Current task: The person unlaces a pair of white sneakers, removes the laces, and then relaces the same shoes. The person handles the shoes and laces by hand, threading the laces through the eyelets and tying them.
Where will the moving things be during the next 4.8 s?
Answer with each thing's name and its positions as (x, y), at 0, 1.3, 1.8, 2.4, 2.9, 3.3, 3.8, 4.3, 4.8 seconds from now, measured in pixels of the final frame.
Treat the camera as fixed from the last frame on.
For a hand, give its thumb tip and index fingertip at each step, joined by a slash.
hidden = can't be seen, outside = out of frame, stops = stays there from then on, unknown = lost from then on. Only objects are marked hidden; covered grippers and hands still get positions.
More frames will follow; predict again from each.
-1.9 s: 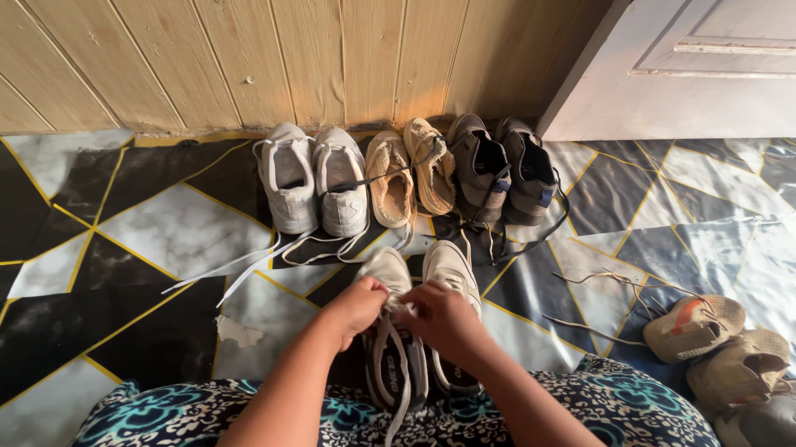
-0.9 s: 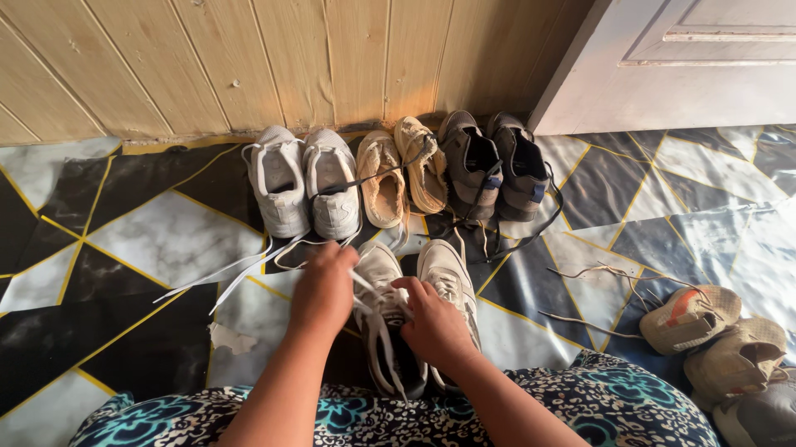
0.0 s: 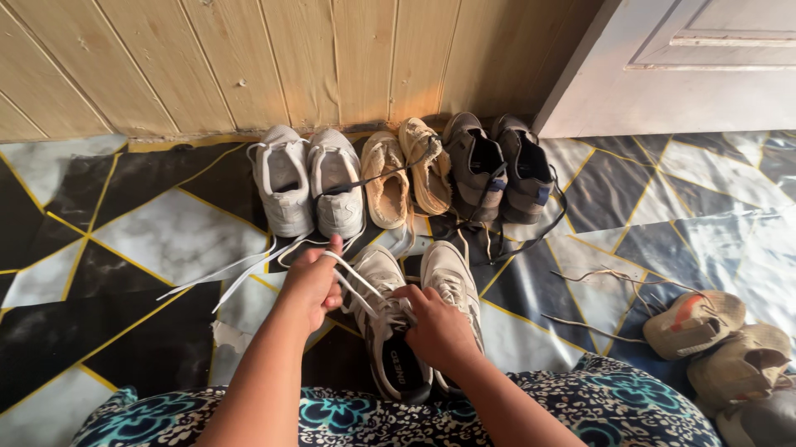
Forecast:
white sneaker with dark stripes: (389, 325) (390, 325) (389, 325) (394, 321) (386, 324) (386, 324) (382, 323) (376, 322) (373, 341)
white shoelace: (361, 283) (378, 311) (393, 308) (401, 300) (389, 303) (383, 309) (377, 281) (362, 301) (370, 329)
left hand: (336, 237)/(339, 256) (384, 305)/(367, 306) (395, 326)/(383, 300) (400, 319)/(396, 284) (389, 308)/(379, 292) (382, 290)/(377, 292) (390, 302)/(392, 303) (335, 256)/(335, 255) (368, 305)/(371, 312)
right hand: (413, 334)/(399, 294) (405, 309)/(397, 296) (406, 301)/(411, 298) (415, 288)/(420, 278) (391, 335)/(406, 308) (395, 330)/(417, 327) (391, 353)/(403, 326) (397, 338)/(403, 327) (400, 343)/(403, 330)

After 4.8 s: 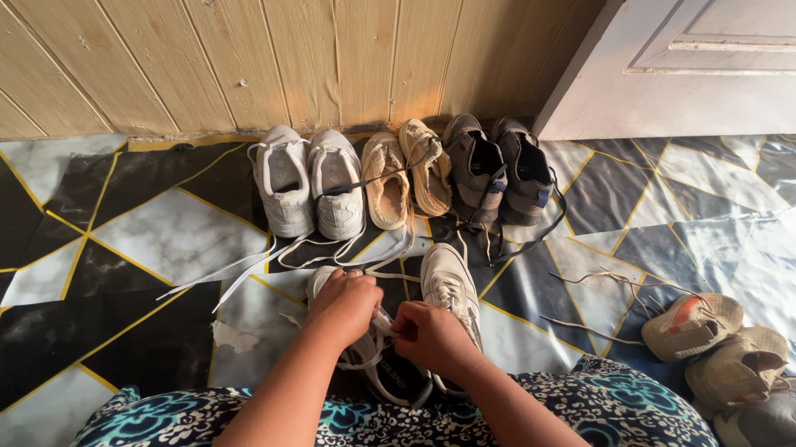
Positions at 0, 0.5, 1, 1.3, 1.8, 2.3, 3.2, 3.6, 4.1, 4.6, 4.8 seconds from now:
white sneaker with dark stripes: (373, 341) (376, 340) (377, 340) (383, 345) (379, 335) (390, 325) (384, 295) (377, 305) (378, 315) (386, 317) (385, 315)
white shoelace: (371, 329) (360, 325) (368, 320) (373, 329) (354, 310) (373, 294) (381, 284) (373, 295) (367, 286) (380, 294) (377, 294)
left hand: (368, 306)/(371, 312) (351, 273)/(358, 256) (372, 298)/(374, 294) (382, 294)/(378, 296) (337, 284)/(325, 288) (382, 298)/(375, 305) (373, 277)/(370, 281) (368, 274)/(360, 263) (366, 277)/(352, 239) (382, 290)/(371, 300) (376, 288)/(371, 302)
right hand: (400, 343)/(404, 330) (399, 347)/(404, 331) (399, 352)/(406, 337) (401, 348)/(409, 334) (402, 341)/(413, 329) (405, 343)/(418, 329) (397, 320)/(410, 309) (390, 322)/(408, 314) (398, 321)/(407, 306) (399, 320)/(413, 316) (399, 321)/(410, 309)

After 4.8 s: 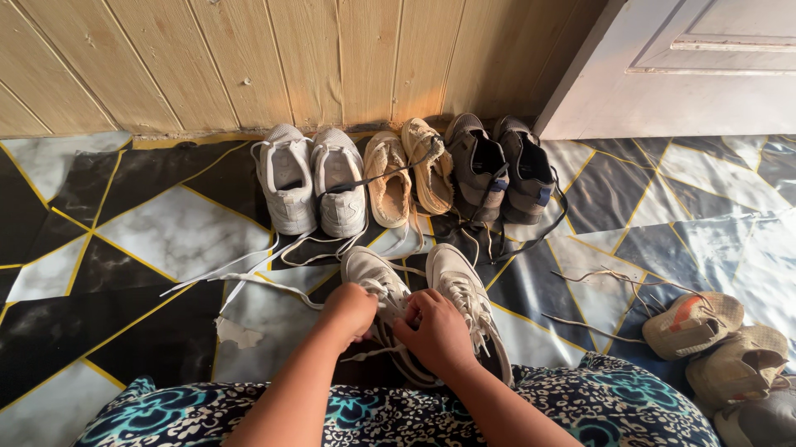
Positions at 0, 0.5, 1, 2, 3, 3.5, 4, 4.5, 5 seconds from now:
white sneaker with dark stripes: (387, 317) (381, 322) (383, 318) (383, 332) (381, 335) (383, 331) (383, 333) (380, 346) (383, 340)
white shoelace: (379, 296) (365, 285) (365, 275) (368, 298) (346, 272) (359, 272) (366, 286) (340, 288) (362, 302)
left hand: (379, 290)/(373, 304) (351, 266)/(349, 288) (353, 257)/(352, 270) (369, 306)/(364, 296) (375, 296)/(375, 300) (374, 298)/(385, 284) (348, 258)/(349, 259) (377, 302)/(379, 308) (349, 253)/(356, 245)
right hand: (401, 323)/(413, 311) (392, 327)/(410, 323) (394, 328)/(413, 323) (401, 358)/(397, 307) (400, 348)/(406, 321) (395, 343)/(403, 324) (397, 351)/(410, 333) (400, 354)/(410, 335) (400, 358)/(411, 339)

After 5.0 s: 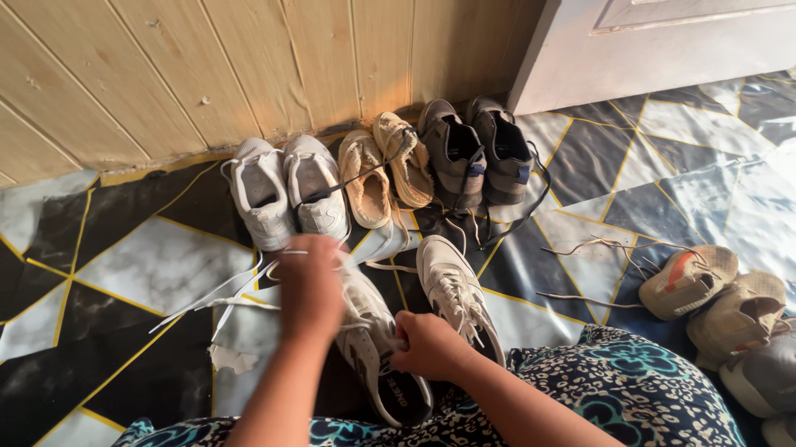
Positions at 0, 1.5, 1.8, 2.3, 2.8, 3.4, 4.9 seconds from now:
white sneaker with dark stripes: (376, 345) (378, 347) (378, 346) (376, 336) (399, 330) stops
white shoelace: (348, 310) (342, 317) (317, 315) (334, 303) (371, 291) (373, 292) (383, 284)
left hand: (327, 262)/(333, 254) (356, 341)/(333, 334) (358, 322)/(356, 323) (358, 312)/(350, 318) (378, 307)/(369, 308) (394, 315)/(383, 316) (380, 321)/(376, 310)
right hand: (395, 360)/(404, 340) (398, 336)/(392, 309) (396, 342)/(390, 317) (396, 341)/(393, 313) (392, 308)/(402, 308) (394, 303)/(400, 299) (397, 310)/(387, 302)

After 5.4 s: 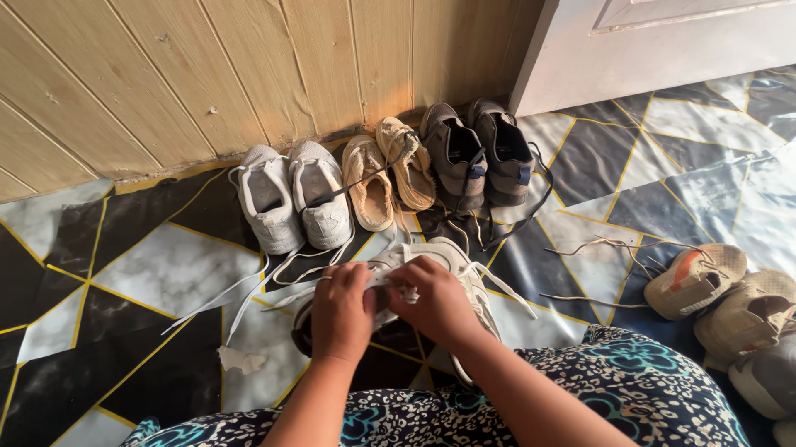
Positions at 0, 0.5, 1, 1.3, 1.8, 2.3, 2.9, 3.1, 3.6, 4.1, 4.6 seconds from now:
white sneaker with dark stripes: (379, 298) (381, 278) (383, 285) (383, 283) (391, 267) (392, 287) (352, 257) (370, 269) (356, 258) (361, 264) (344, 247)
white shoelace: (404, 263) (406, 256) (411, 259) (405, 263) (430, 239) (441, 237) (392, 257) (399, 257) (412, 259) (401, 258) (371, 277)
left hand: (369, 290)/(366, 276) (371, 275)/(376, 262) (359, 284)/(367, 257) (345, 277)/(360, 259) (351, 270)/(360, 251) (364, 279)/(370, 262) (326, 271)/(322, 246) (349, 268)/(358, 248) (322, 266)/(322, 244) (338, 269)/(341, 244) (318, 268)/(317, 238)
right hand: (397, 289)/(399, 276) (410, 278)/(413, 277) (404, 292)/(416, 288) (426, 255)/(421, 271) (493, 224)/(473, 233) (479, 222)/(460, 208) (438, 324)/(452, 321) (410, 273)/(406, 255) (404, 329)/(414, 324) (422, 278)/(422, 268) (375, 339)/(371, 338)

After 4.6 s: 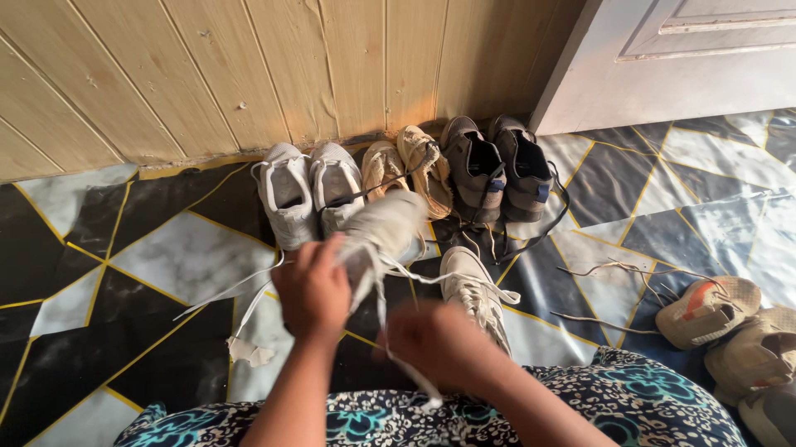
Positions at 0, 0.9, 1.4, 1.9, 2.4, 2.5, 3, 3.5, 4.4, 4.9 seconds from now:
white sneaker with dark stripes: (364, 248) (404, 302) (401, 292) (395, 285) (400, 290) (400, 287) (373, 262) (395, 302) (393, 316) (403, 322)
white shoelace: (392, 279) (425, 279) (432, 269) (441, 273) (435, 271) (440, 277) (429, 276) (441, 265) (434, 266) (424, 285)
left hand: (338, 267)/(340, 238) (388, 289)/(395, 270) (384, 286)/(388, 265) (373, 283)/(375, 260) (386, 281)/(394, 263) (382, 278)/(390, 262) (343, 269)/(339, 251) (371, 285)/(371, 279) (381, 299)/(380, 297) (387, 299)/(389, 292)
right hand: (392, 340)/(388, 339) (433, 296)/(423, 274) (454, 281)/(453, 243) (496, 262)/(500, 240) (432, 289)/(438, 284) (458, 276)/(465, 270) (466, 263)/(483, 260) (439, 285)/(465, 227) (442, 289)/(426, 242) (435, 313)/(429, 305)

